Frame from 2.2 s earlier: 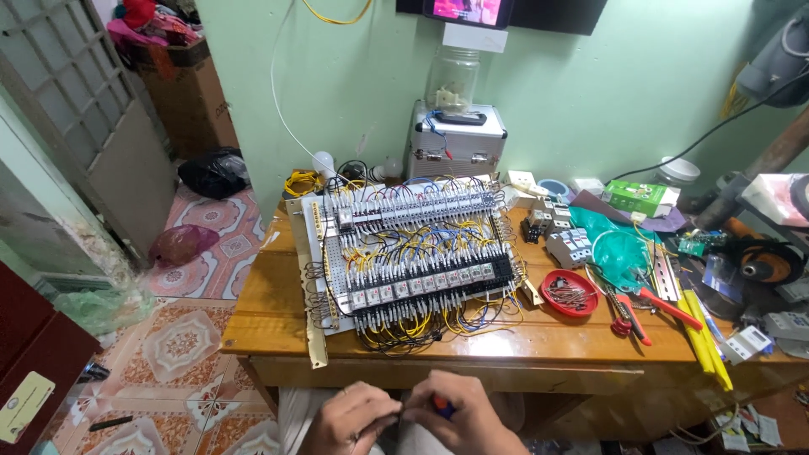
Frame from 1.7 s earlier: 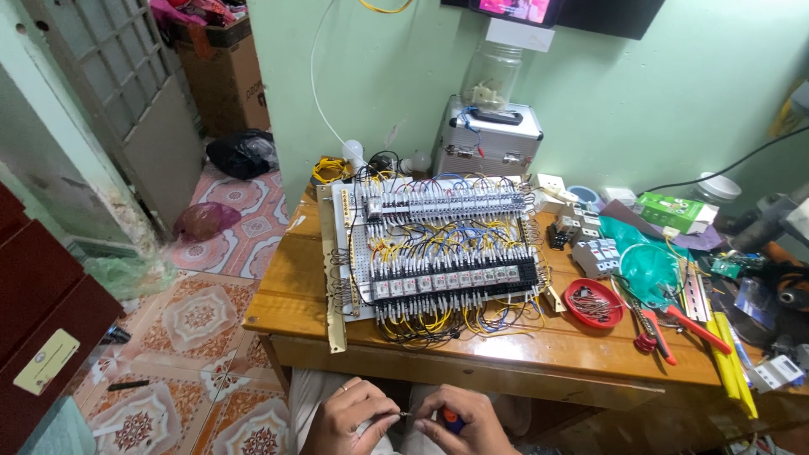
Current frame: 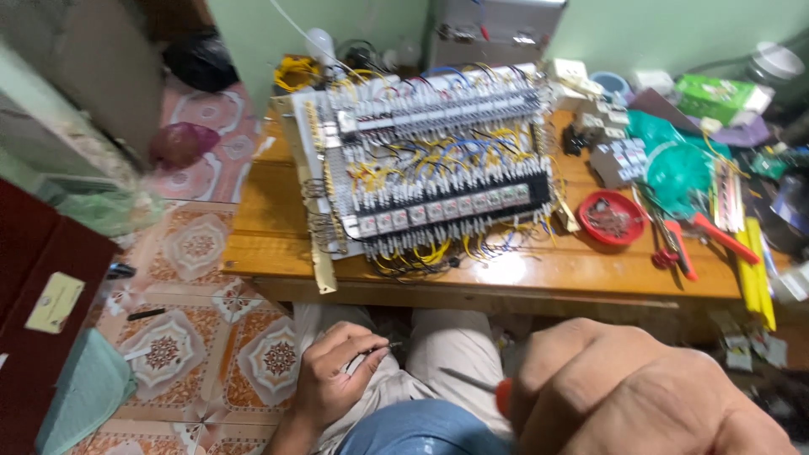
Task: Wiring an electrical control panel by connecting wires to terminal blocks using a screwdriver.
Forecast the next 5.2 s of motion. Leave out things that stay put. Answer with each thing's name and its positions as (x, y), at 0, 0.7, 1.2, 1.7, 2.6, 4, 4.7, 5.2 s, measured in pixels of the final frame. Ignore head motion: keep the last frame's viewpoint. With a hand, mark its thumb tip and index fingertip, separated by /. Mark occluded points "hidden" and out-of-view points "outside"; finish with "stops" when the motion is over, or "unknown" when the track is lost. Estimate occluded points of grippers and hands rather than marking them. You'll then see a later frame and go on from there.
orange and blue screwdriver: (502, 396) (491, 284) (453, 279) (436, 293) (427, 301) (440, 290) (322, 172) (319, 173)
short brown jumper wire: (368, 355) (309, 184) stops
left hand: (384, 346)/(383, 340) (300, 181)/(301, 176) (292, 175)/(297, 187) (295, 181)/(304, 187) (299, 167)/(302, 183) (313, 180)/(319, 178) (313, 181)/(319, 187) (310, 184)/(314, 193)
right hand: outside (474, 292)/(467, 283) (439, 287)/(430, 277) (420, 302)/(410, 294) (410, 308)/(402, 307) (432, 302)/(411, 297) (313, 176)/(325, 172) (308, 175)/(318, 172)

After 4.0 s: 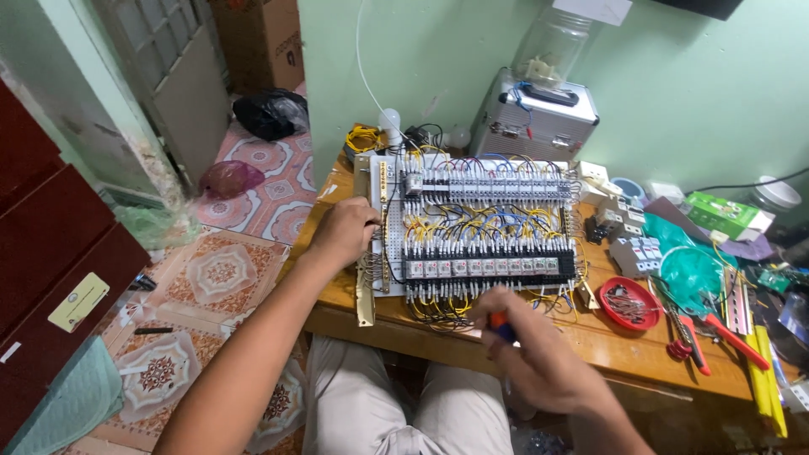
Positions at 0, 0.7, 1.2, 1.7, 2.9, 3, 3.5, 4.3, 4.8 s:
orange and blue screwdriver: (499, 324) (412, 214) (408, 215) (397, 216) hidden hidden hidden hidden (452, 214)
left hand: (374, 225)/(379, 224) (375, 225)/(379, 231) (374, 227)/(375, 235) (373, 227)/(373, 234) (375, 226)/(376, 230) (376, 226)/(377, 231) (370, 232)/(368, 233) (371, 229)/(370, 215) (365, 215)/(365, 205)
right hand: (490, 333)/(474, 326) (403, 217)/(415, 215) (398, 215)/(408, 215) (389, 220)/(396, 209) (395, 210)/(399, 197) (395, 212)/(402, 202) (392, 215)/(396, 198) (398, 217)/(402, 198) (438, 215)/(452, 202)

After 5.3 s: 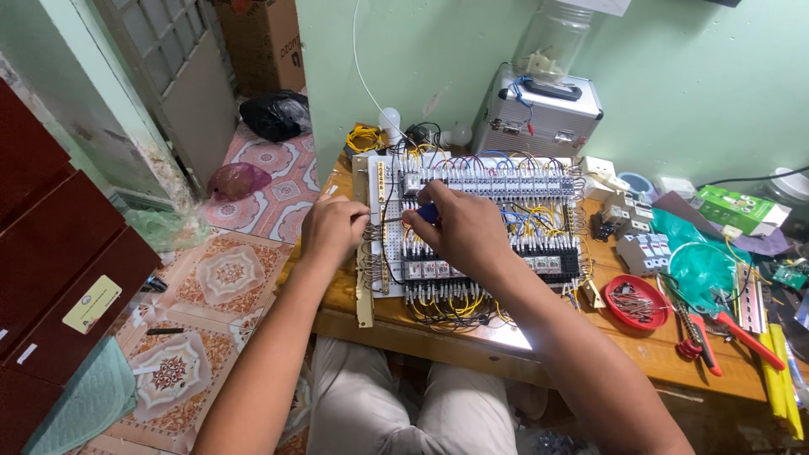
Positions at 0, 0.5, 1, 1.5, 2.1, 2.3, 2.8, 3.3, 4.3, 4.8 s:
orange and blue screwdriver: (423, 214) (418, 213) (390, 216) (388, 216) (387, 216) (384, 223) (394, 224) hidden hidden (640, 233)
right hand: (412, 214)/(422, 200) (409, 212)/(419, 200) (393, 213)/(393, 208) (386, 219)/(391, 208) (390, 216)/(389, 209) (387, 219)/(384, 215) (385, 223)/(388, 215) (392, 223)/(393, 218) (378, 222)/(379, 214) (596, 220)/(616, 207)

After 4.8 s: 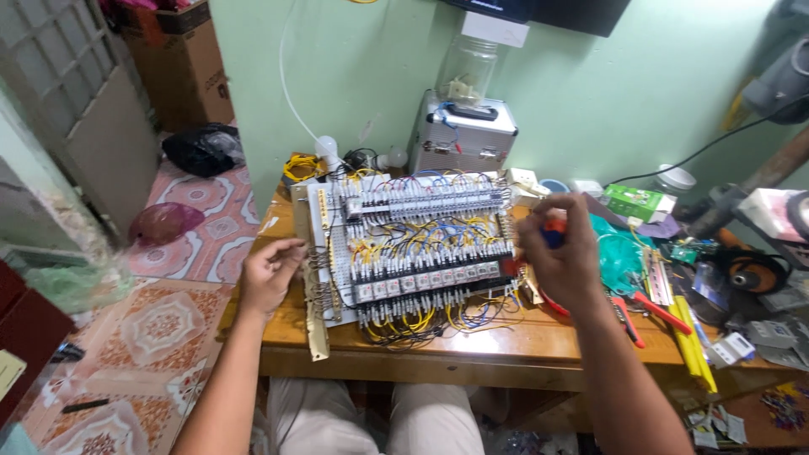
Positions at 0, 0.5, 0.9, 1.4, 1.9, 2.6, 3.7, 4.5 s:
left hand: (301, 251)/(300, 240) (303, 255)/(303, 253) stops
right hand: (518, 224)/(531, 211) (583, 309)/(583, 305) (577, 311)/(574, 305) (583, 307)/(578, 297) (580, 302)/(572, 291) (578, 298)/(573, 297) (581, 296)/(579, 292) (592, 278)/(587, 272)

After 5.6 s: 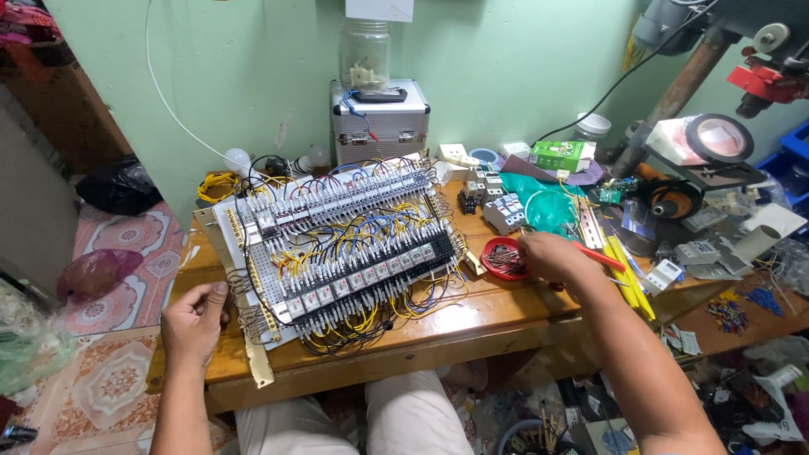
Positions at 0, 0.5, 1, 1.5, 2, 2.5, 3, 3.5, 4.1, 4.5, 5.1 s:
orange and blue screwdriver: hidden hidden (385, 328) (375, 342) (400, 354) (396, 365) (381, 379) (385, 383) (326, 320) (273, 258) (252, 258)
short brown jumper wire: hidden (520, 242) (343, 326) (285, 326) (236, 273) (243, 268) (245, 268) (242, 270) (245, 264) stops
left hand: (220, 285)/(222, 287) (203, 283)/(208, 281) (336, 341)/(328, 323) (260, 326)/(281, 319) (232, 272)/(230, 267) (233, 266)/(241, 262) (222, 271)/(242, 265) (237, 269)/(239, 262) (239, 270)/(242, 272) (240, 271)/(240, 274) (235, 271)/(235, 273)
right hand: (531, 265)/(526, 261) (525, 249)/(518, 244) (359, 330)/(355, 313) (341, 349)/(341, 329) (369, 362)/(377, 361) (366, 371)/(371, 369) (386, 392)/(362, 383) (371, 396)/(371, 388) (309, 340)/(301, 324) (261, 267)/(262, 259) (240, 262)/(244, 258)

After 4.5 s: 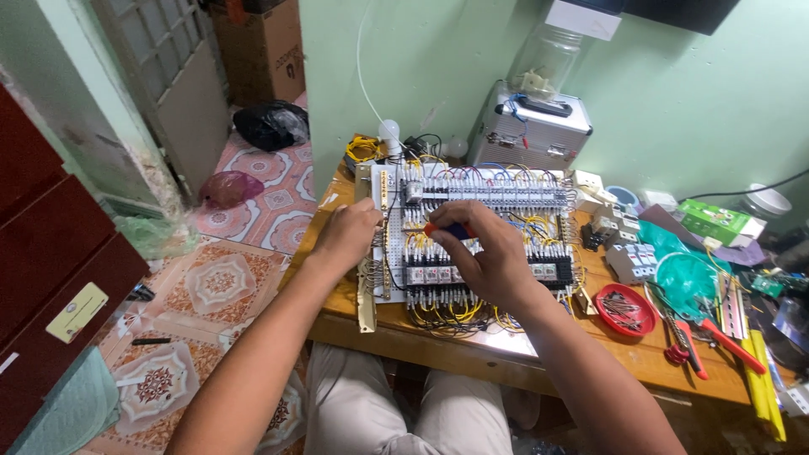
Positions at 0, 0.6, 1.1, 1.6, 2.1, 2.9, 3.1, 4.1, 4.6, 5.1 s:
orange and blue screwdriver: (445, 230) (418, 224) (411, 230) hidden hidden hidden hidden (403, 211) (418, 209) (407, 210)
short brown jumper wire: (379, 224) (378, 224) hidden hidden hidden hidden (363, 223) (375, 220) stops
left hand: (371, 230)/(370, 232) (371, 229)/(370, 231) (369, 230)/(374, 230) (369, 228)/(374, 231) (366, 227)/(371, 231) (364, 230)/(360, 227) (356, 223)/(352, 201) (369, 223)/(377, 219) (365, 224)/(372, 232) (370, 227)/(374, 225)
right hand: (432, 234)/(436, 227) (407, 224)/(412, 221) (401, 232)/(402, 226) (390, 218)/(389, 203) (386, 213)/(387, 202) (375, 203)/(385, 201) (376, 209)/(390, 203) (390, 212)/(405, 210) (405, 205)/(417, 200) (397, 213)/(408, 204)

